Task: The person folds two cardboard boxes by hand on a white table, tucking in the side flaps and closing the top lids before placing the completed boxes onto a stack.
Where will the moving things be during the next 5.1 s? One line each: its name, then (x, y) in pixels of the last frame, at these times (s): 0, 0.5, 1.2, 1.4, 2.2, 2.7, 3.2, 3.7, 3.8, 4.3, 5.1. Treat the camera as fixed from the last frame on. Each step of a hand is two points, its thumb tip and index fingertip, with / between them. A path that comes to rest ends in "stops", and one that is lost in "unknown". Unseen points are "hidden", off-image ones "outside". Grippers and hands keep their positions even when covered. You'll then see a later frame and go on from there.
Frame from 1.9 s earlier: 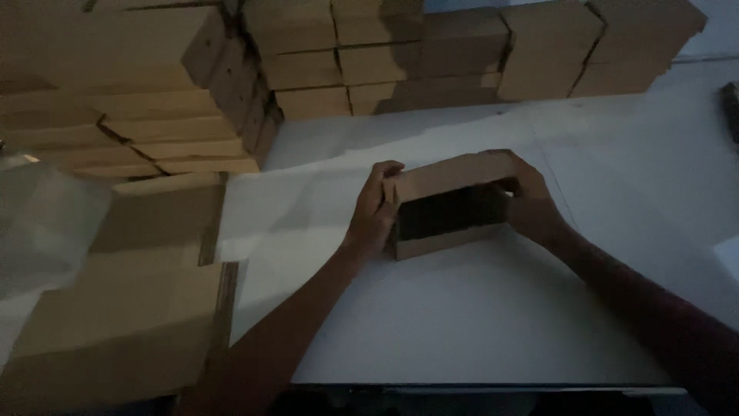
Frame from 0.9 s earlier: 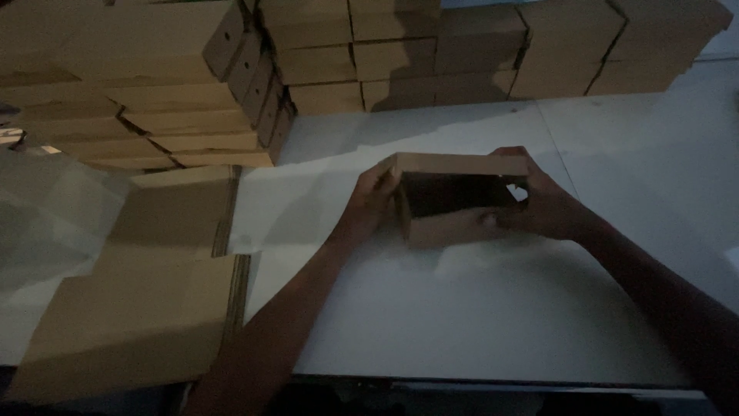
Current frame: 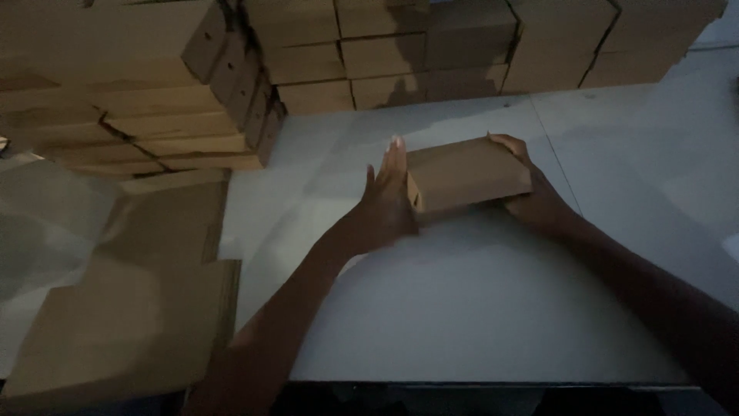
folded brown cardboard box: (466, 180) (452, 176) (453, 170) (454, 168) (441, 166) (439, 168) (437, 166) (441, 165) stops
left hand: (431, 234)/(406, 152) (412, 207)/(401, 143) (421, 204)/(398, 142) (414, 188)/(410, 138) (410, 187)/(410, 155) (422, 193)/(419, 160) (414, 191)/(413, 161) (418, 192)/(419, 160) (415, 192)/(420, 159) (411, 185)/(419, 162) (413, 184)/(420, 164)
right hand: (491, 193)/(491, 137) (491, 206)/(480, 144) (499, 191)/(491, 133) (506, 179)/(494, 132) (489, 187)/(488, 151) (488, 179)/(492, 140) (485, 182)/(492, 139) (494, 176)/(491, 156) (490, 172)/(488, 154) (496, 167)/(491, 148) (486, 184)/(481, 162)

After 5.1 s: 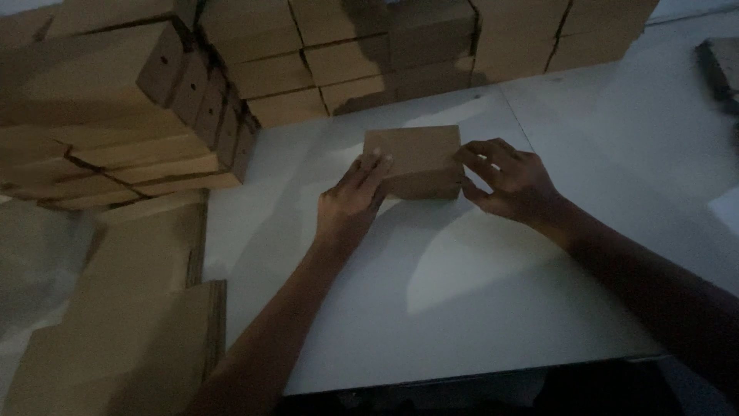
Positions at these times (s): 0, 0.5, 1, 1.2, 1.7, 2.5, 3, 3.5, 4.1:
folded brown cardboard box: (413, 161) (415, 160) (406, 156) (405, 154) (410, 157) (409, 157) (412, 154) (411, 139) outside
left hand: (387, 182)/(390, 161) (389, 182)/(392, 159) (422, 175)/(417, 153) (426, 175)/(415, 148) (429, 180)/(426, 152) (429, 183)/(428, 160) (381, 176)/(370, 134) (363, 162)/(367, 159) (372, 165)/(373, 165)
right hand: (458, 174)/(450, 153) (468, 174)/(454, 151) (456, 170)/(472, 140) (455, 169)/(453, 153) (462, 176)/(472, 145) (467, 171)/(452, 148) (463, 167)/(462, 148) (458, 151)/(453, 142) outside

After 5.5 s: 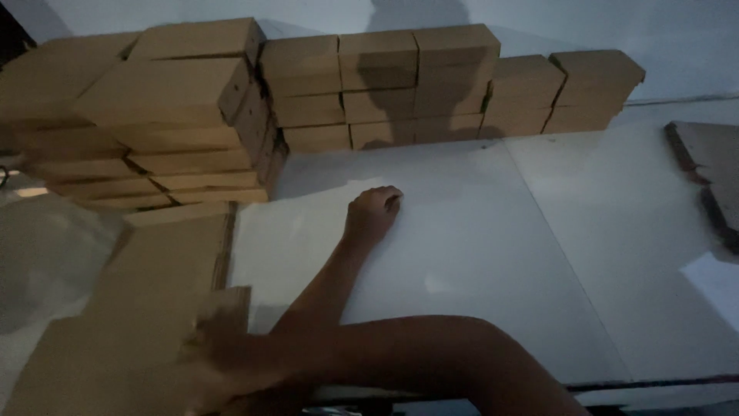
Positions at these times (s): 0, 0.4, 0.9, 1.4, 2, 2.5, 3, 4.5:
flat cardboard box blank: (144, 306) (149, 303) (123, 195) (342, 82) (409, 263) (419, 238) (431, 230) (433, 229)
left hand: (396, 200)/(400, 198) (399, 200)/(405, 197) (398, 201)/(404, 199) (375, 195)/(377, 185) (359, 183)/(362, 179) (430, 241)/(412, 254) (463, 264)/(473, 229) (400, 228)/(392, 221)
right hand: (254, 262)/(260, 222) (170, 384)/(163, 362) (176, 221)/(160, 192) (529, 45)/(513, 40) (509, 306)/(505, 294) (496, 232)/(499, 230) (504, 232)/(514, 230) (495, 215)/(494, 202)

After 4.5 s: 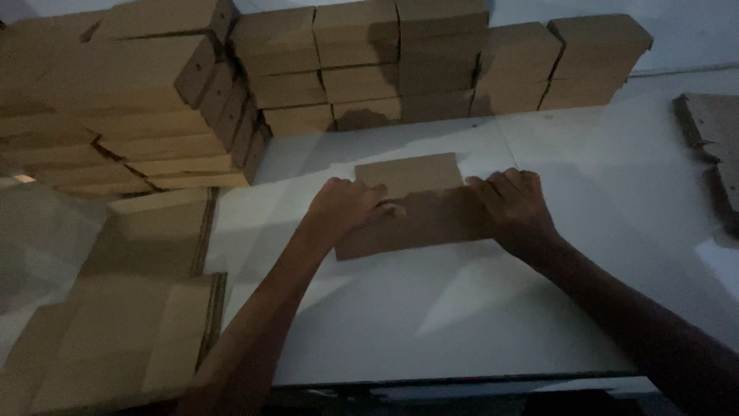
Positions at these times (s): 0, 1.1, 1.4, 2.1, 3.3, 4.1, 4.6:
flat cardboard box blank: (416, 210) (413, 208) (411, 210) (403, 221) (408, 265) (430, 292) (434, 298)
left hand: (376, 210)/(369, 204) (405, 219)/(403, 187) (391, 201)/(390, 193) (366, 189)/(372, 172) (357, 182)/(364, 166) (389, 206)/(399, 191) (379, 200)/(382, 187)
right hand: (475, 196)/(474, 182) (445, 234)/(444, 196) (397, 253)/(386, 217) (411, 260)/(405, 188) (412, 394)/(385, 364) (423, 220)/(415, 198) (434, 194)/(441, 200)

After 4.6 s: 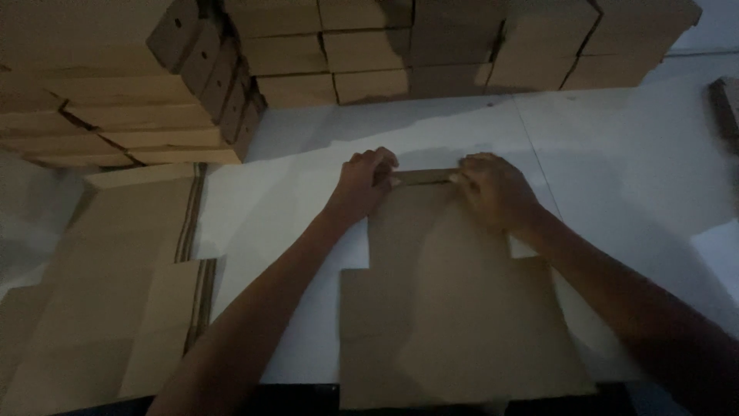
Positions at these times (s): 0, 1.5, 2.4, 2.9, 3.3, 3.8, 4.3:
flat cardboard box blank: (447, 289) (447, 242) (454, 238) (443, 239) (439, 227) (426, 229) (439, 221)
left hand: (391, 182)/(395, 167) (427, 208)/(428, 176) (445, 236)/(451, 191) (395, 228)/(410, 185) (367, 157)/(379, 144) (380, 177)/(363, 152) (340, 291)/(367, 210)
right hand: (454, 177)/(459, 184) (440, 200)/(431, 180) (451, 193)/(461, 160) (453, 187)/(462, 143) (504, 142)/(505, 142) (420, 253)/(405, 212) (429, 234)/(418, 191)

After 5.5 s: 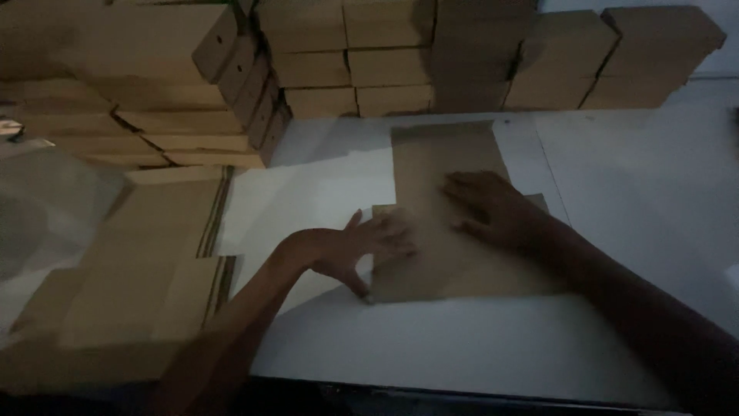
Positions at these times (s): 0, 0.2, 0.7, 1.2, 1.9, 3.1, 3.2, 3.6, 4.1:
flat cardboard box blank: (458, 217) (455, 217) (459, 220) (455, 218) (455, 217) (462, 218) (462, 220) (464, 221) (466, 233)
left hand: (377, 310)/(415, 247) (378, 311)/(410, 252) (447, 280)/(450, 223) (425, 270)/(427, 220) (362, 272)/(401, 225) (419, 235)/(418, 203) (424, 243)/(419, 219) (418, 222)/(401, 179) (384, 223)/(393, 183)
right hand: (453, 228)/(444, 188) (447, 228)/(442, 192) (446, 233)/(436, 196) (423, 294)/(426, 210) (418, 289)/(431, 246) (415, 286)/(444, 244) (415, 286)/(435, 259) (419, 305)/(401, 253) (421, 336)/(395, 276)

